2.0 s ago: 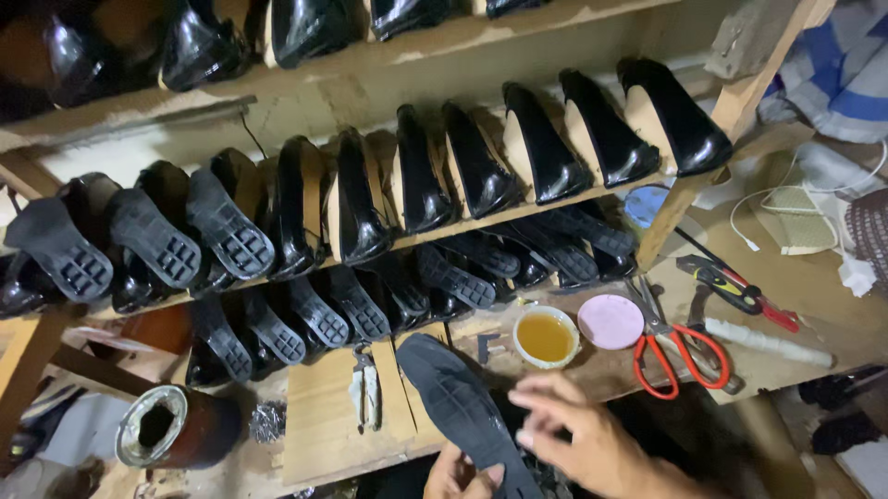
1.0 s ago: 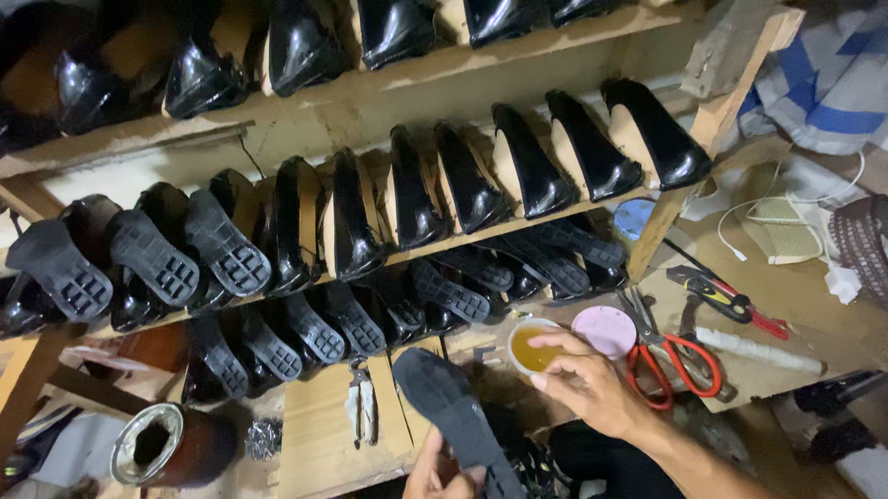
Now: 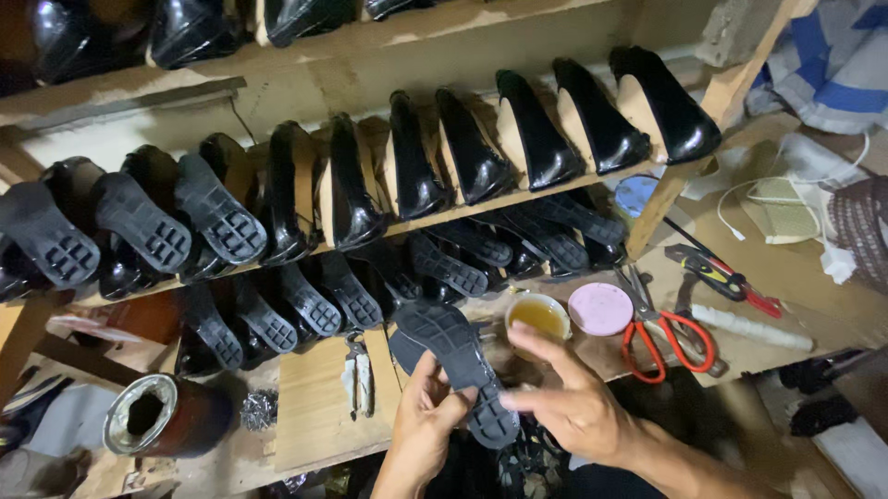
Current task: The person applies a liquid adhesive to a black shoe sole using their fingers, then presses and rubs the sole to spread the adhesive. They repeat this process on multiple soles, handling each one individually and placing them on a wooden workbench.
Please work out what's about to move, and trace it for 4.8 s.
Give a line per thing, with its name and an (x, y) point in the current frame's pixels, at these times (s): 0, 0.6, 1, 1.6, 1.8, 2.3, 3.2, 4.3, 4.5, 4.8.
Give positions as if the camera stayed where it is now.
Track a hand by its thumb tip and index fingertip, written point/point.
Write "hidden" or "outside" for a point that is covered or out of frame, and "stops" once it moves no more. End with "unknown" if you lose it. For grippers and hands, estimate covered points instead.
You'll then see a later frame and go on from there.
black rubber shoe sole: (459, 369) (448, 359) (503, 440) (479, 418) (486, 412) (497, 415) (470, 387) (477, 380) (470, 377) (480, 378)
left hand: (474, 388)/(467, 345) (480, 411)/(468, 364) (494, 460)/(501, 400) (472, 415)/(471, 372) (478, 411)/(479, 367) (488, 422)/(494, 366) (478, 402)/(472, 359) (483, 407)/(480, 360) (479, 405)/(477, 356) (482, 407)/(480, 353)
right hand: (531, 405)/(506, 401) (525, 380)/(522, 318) (524, 365)/(507, 317) (531, 343)/(548, 336) (539, 342)/(544, 345) (541, 343)/(510, 324) (535, 357)/(549, 347) (533, 353)/(524, 316) (533, 351)/(537, 325) (535, 352)/(532, 325)

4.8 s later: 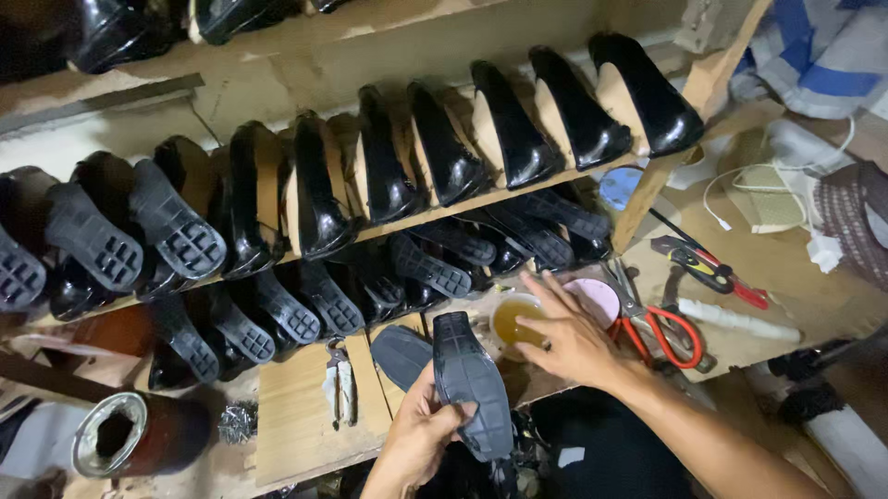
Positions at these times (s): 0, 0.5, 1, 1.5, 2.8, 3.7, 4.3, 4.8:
black rubber shoe sole: (466, 380) (469, 377) (441, 348) (423, 344) (455, 426) (462, 470) (472, 465) (460, 459)
left hand: (469, 409)/(466, 353) (473, 402)/(469, 342) (449, 370)/(433, 329) (449, 364)/(419, 330) (420, 444)/(475, 398) (411, 477)/(471, 423) (391, 472)/(462, 419) (370, 461)/(447, 401)
right hand: (523, 350)/(520, 322) (520, 372)/(487, 354) (522, 395)/(497, 383) (510, 397)/(480, 382) (524, 396)/(492, 341) (517, 426)/(462, 379) (502, 353)/(505, 313) (525, 369)/(512, 370)

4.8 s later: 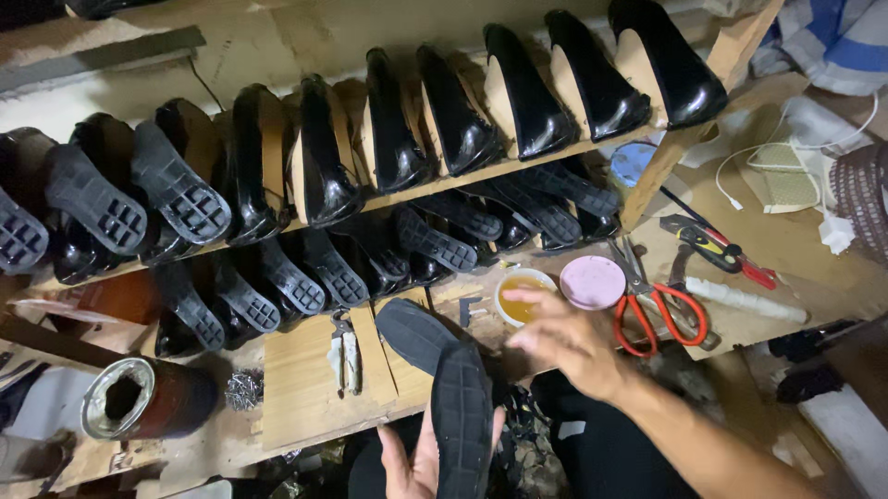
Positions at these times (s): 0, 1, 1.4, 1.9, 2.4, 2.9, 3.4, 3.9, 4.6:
black rubber shoe sole: (462, 430) (453, 427) (473, 414) (470, 417) (450, 394) (422, 378) (414, 341) (238, 91) (213, 139)
left hand: (374, 430)/(450, 375) (361, 411)/(449, 357) (384, 389)/(473, 343) (392, 373)/(468, 332) (367, 354)/(443, 306) (346, 352)/(375, 303) (328, 353)/(351, 326) (362, 353)/(358, 338) (367, 356)/(364, 338)
right hand: (528, 345)/(514, 346) (529, 321)/(537, 299) (516, 360)/(486, 345) (496, 411)/(478, 377) outside/(448, 461) (455, 468)/(445, 402) (492, 375)/(467, 316) (302, 139)/(302, 76) (281, 227)/(262, 167)

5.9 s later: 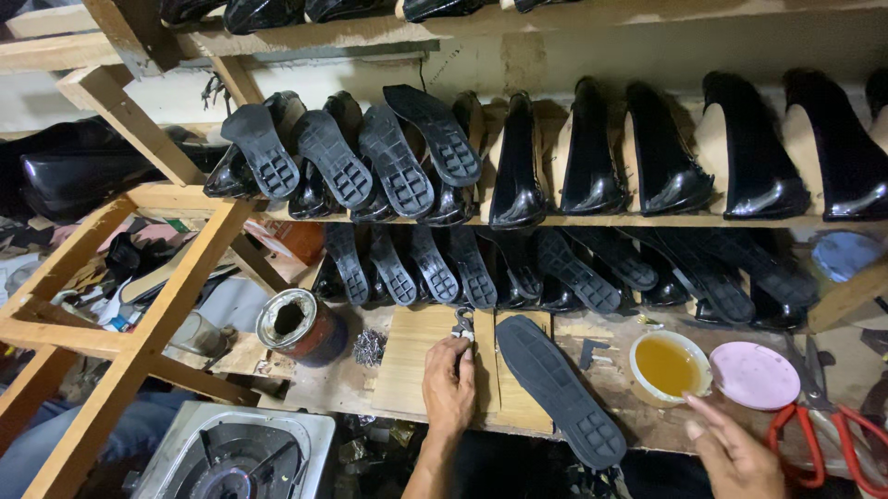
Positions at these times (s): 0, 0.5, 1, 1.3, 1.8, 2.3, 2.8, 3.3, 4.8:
left hand: (468, 353)/(467, 342) (467, 353)/(466, 345) (453, 362)/(454, 349) (453, 361)/(454, 348) (462, 349)/(463, 338) (459, 347)/(458, 336) (463, 351)/(464, 336) (459, 343)/(458, 330) (450, 354)/(448, 338)
right hand: (691, 432)/(695, 399) (732, 408)/(738, 388) (700, 389)/(719, 358) (690, 390)/(702, 357) (678, 398)/(686, 359) (677, 389)/(691, 355) (684, 384)/(699, 352) (665, 382)/(683, 353) (694, 370)/(706, 345)

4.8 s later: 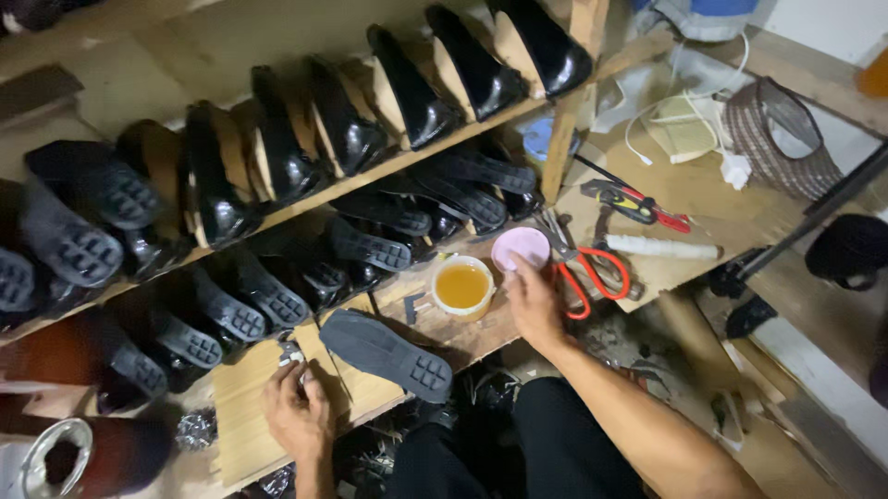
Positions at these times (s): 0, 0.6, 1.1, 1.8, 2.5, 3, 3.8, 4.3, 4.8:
black rubber shoe sole: (386, 355) (397, 357) (353, 430) (412, 443) (430, 458) (442, 441) (439, 431) (431, 423) (389, 403)
left hand: (312, 376)/(303, 362) (343, 396)/(351, 390) (358, 410)/(368, 401) (406, 426)/(414, 398) (413, 423)/(422, 394) (434, 431)/(445, 415) (459, 467)/(451, 393) (456, 455)/(448, 393) (422, 417)/(410, 380)
right hand: (508, 272)/(508, 249) (428, 388)/(422, 355) (445, 400)/(436, 363) (476, 339)/(473, 339) (489, 437)/(455, 453) (466, 320)/(462, 277) (493, 430)/(448, 398) (493, 416)/(458, 413) (496, 415)/(466, 417)

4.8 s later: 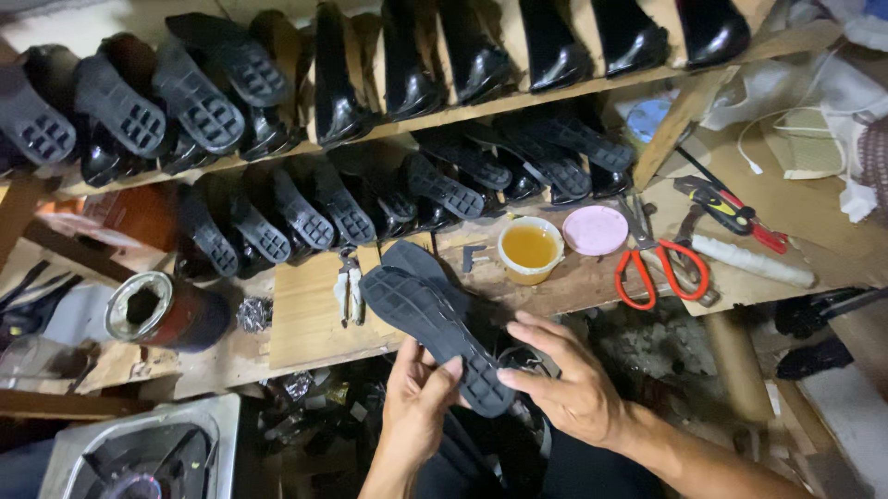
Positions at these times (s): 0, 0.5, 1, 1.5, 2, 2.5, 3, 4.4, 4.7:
black rubber shoe sole: (438, 337) (427, 344) (480, 430) (467, 422) (475, 416) (477, 423) (471, 412) (468, 396) (448, 374)
left hand: (456, 362)/(452, 326) (476, 387)/(435, 339) (441, 445)/(475, 437) (460, 427)/(447, 369) (462, 418)/(460, 350) (468, 428)/(473, 362) (462, 407)/(462, 357) (470, 433)/(471, 366) (453, 406)/(444, 347)
right hand: (528, 379)/(501, 372) (515, 379)/(506, 332) (508, 364)/(484, 308) (520, 284)/(529, 252) (505, 386)/(467, 379) (515, 356)/(481, 350) (508, 386)/(479, 393) (513, 389)/(466, 365) (516, 410)/(476, 408)

